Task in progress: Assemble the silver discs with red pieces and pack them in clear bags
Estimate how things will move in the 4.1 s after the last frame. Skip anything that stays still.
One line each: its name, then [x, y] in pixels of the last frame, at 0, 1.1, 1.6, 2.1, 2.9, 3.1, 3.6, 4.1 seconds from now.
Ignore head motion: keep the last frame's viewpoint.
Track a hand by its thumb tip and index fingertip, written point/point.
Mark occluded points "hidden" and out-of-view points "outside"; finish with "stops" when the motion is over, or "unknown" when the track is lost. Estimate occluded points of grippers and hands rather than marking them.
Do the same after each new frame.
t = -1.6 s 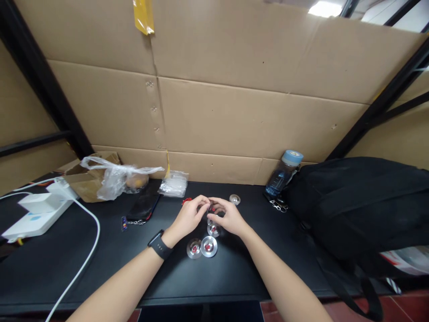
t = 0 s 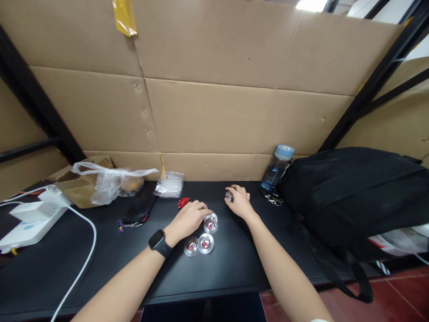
silver disc: [211, 218] [207, 206] [214, 199] [232, 194] stops
silver disc: [210, 226] [210, 226] [210, 226] [210, 226] [208, 225] [207, 213] [207, 208] [207, 208]
small red piece: [210, 217] [209, 202] [200, 200] hidden hidden hidden hidden hidden
small red piece: [210, 225] [210, 225] [210, 225] [210, 225] [210, 224] [209, 212] stops
left hand: [206, 215]/[214, 215] [205, 205]/[203, 201] [194, 202]/[194, 200] [203, 221]/[209, 222] [203, 220]/[207, 221] [200, 213]/[204, 214] [205, 210]/[207, 210] [202, 211]/[202, 212]
right hand: [226, 200]/[225, 190] [208, 217]/[209, 203] [210, 206]/[213, 193] [229, 199]/[229, 191] [211, 229]/[209, 225] [209, 214]/[211, 214] [209, 208]/[212, 209] [207, 214]/[213, 206]

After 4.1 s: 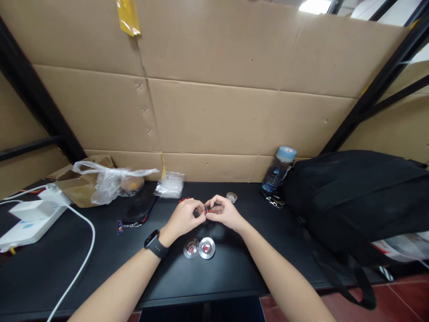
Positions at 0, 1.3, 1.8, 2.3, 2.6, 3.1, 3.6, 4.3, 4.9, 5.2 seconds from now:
silver disc: [207, 209] [232, 197] [231, 197] [231, 197] hidden hidden hidden hidden hidden hidden
silver disc: [206, 248] [209, 232] [211, 209] [234, 190] [231, 196] [228, 198] [232, 197] stops
silver disc: [191, 248] [191, 248] [191, 248] [191, 248] [191, 248] [202, 225] [207, 216] [206, 215] [208, 207] [211, 200]
small red piece: [206, 248] [208, 233] [213, 210] hidden hidden hidden hidden hidden hidden hidden
small red piece: [191, 249] [191, 249] [191, 249] [191, 249] [191, 249] [200, 226] hidden hidden [211, 206] [215, 197]
left hand: [202, 212]/[202, 214] [208, 233]/[209, 236] [206, 211]/[208, 212] [183, 201]/[184, 203] [191, 210]/[190, 207] [202, 232]/[202, 230] [202, 212]/[205, 213] [204, 210]/[206, 213] [205, 207]/[208, 206] [205, 206]/[206, 203]
right hand: [207, 215]/[213, 208] [232, 204]/[229, 197] [206, 221]/[205, 202] [230, 194]/[233, 186] [228, 201]/[230, 194] [224, 202]/[222, 195] [205, 228]/[204, 217] [205, 218]/[205, 218] [208, 213]/[209, 207] [213, 202]/[212, 195]

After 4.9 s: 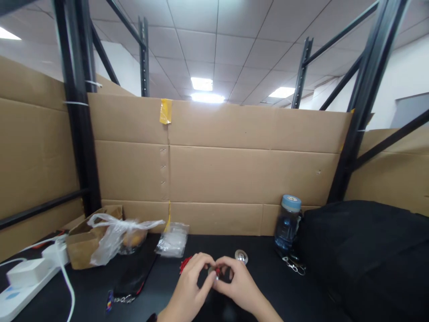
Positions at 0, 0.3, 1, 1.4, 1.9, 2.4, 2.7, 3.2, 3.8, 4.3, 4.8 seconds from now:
silver disc: [214, 271] [218, 261] [235, 249] [240, 255] [241, 258] stops
small red piece: [218, 270] [222, 257] [197, 261] hidden hidden hidden hidden hidden hidden hidden hidden
pile of red pieces: [185, 264] [185, 264] [185, 264] [185, 264] [191, 277] [198, 274] [201, 273] [195, 271] [195, 271] [197, 273] [199, 277]
left hand: [211, 271]/[214, 271] [211, 270]/[212, 266] [191, 263]/[195, 266] [191, 264]/[195, 262] [196, 283]/[195, 254] [201, 277]/[205, 262] [203, 276]/[209, 266] [188, 260]/[192, 254] [183, 281]/[191, 265] [193, 280]/[201, 265] [200, 287]/[206, 276]
right hand: [214, 280]/[215, 271] [220, 264]/[219, 254] [232, 257]/[231, 248] [239, 261]/[236, 255] [239, 265]/[237, 254] [239, 266]/[238, 255] [239, 269]/[237, 254] [253, 256]/[249, 251] [254, 261]/[249, 251] [243, 256]/[239, 251] [238, 269]/[235, 258]

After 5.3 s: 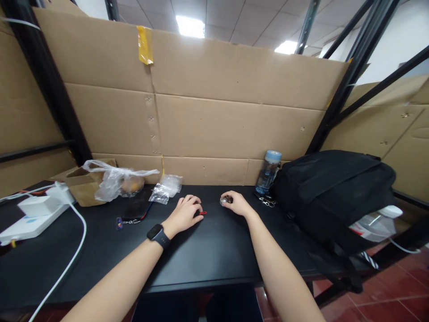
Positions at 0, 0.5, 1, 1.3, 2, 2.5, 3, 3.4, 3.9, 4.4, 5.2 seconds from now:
silver disc: [225, 199] [225, 199] [225, 195] [211, 193] [202, 197] [200, 199] [203, 200] [206, 202] [209, 214] [209, 221] [209, 221]
small red piece: [204, 213] [205, 209] [200, 201] [200, 198] [199, 198] [201, 199] [204, 200] [207, 205] [210, 212] [210, 220] [210, 220]
left hand: [202, 216]/[202, 214] [203, 208]/[204, 210] [201, 203]/[203, 202] [200, 198]/[201, 199] [200, 198]/[201, 199] [199, 201]/[201, 202] [201, 201]/[202, 202] [203, 203]/[205, 198] [187, 202]/[192, 199] [193, 210]/[192, 211] [198, 211]/[197, 214]
right hand: [224, 204]/[221, 198] [225, 204]/[222, 198] [223, 201]/[221, 194] [209, 200]/[210, 190] [201, 205]/[204, 195] [200, 207]/[201, 197] [205, 200]/[205, 202] [207, 203]/[207, 206] [211, 207]/[212, 211] [223, 200]/[221, 200] [226, 204]/[222, 194]

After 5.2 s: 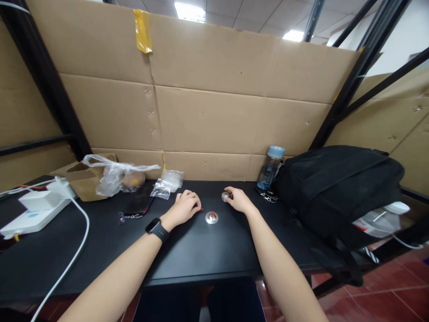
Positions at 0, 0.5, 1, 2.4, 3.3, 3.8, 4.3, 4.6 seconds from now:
silver disc: [226, 196] [214, 190] [202, 192] stops
small red piece: [200, 210] [202, 197] [200, 193] [200, 193] [202, 190] hidden hidden hidden
left hand: [200, 207]/[199, 209] [201, 197]/[202, 199] [200, 193]/[201, 194] stops
right hand: [227, 200]/[224, 190] [215, 196]/[214, 187] [203, 200]/[203, 190] [203, 203]/[205, 192] [203, 199]/[205, 191] stops

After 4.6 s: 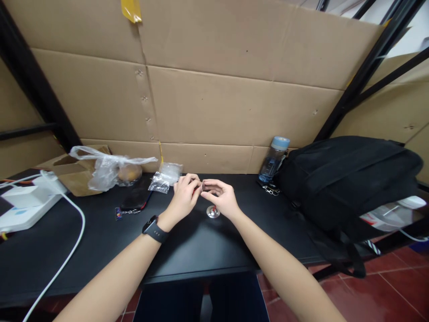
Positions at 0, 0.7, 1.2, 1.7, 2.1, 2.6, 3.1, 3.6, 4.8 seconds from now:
silver disc: [202, 187] [205, 189] [204, 189] [212, 193] stops
small red piece: hidden hidden hidden hidden hidden [198, 190] [200, 195] [192, 205] [192, 205]
small clear plastic bag: [160, 182] [160, 182] [160, 182] [160, 182] [160, 182] [160, 182] [160, 182] [167, 181] [194, 182]
left hand: [199, 187]/[201, 189] [203, 188]/[203, 189] [201, 185]/[204, 184] [192, 186]/[195, 185] [188, 202]/[187, 202] [196, 190]/[196, 193] [198, 197]/[199, 195] [172, 190]/[177, 183] [186, 175]/[182, 166]
right hand: [203, 195]/[204, 184] [210, 186]/[206, 191] [210, 190]/[208, 192] [216, 188]/[215, 189] [219, 189]/[218, 188] [226, 192]/[226, 184] [227, 193]/[226, 187] [224, 191]/[223, 183] [216, 206]/[213, 197]

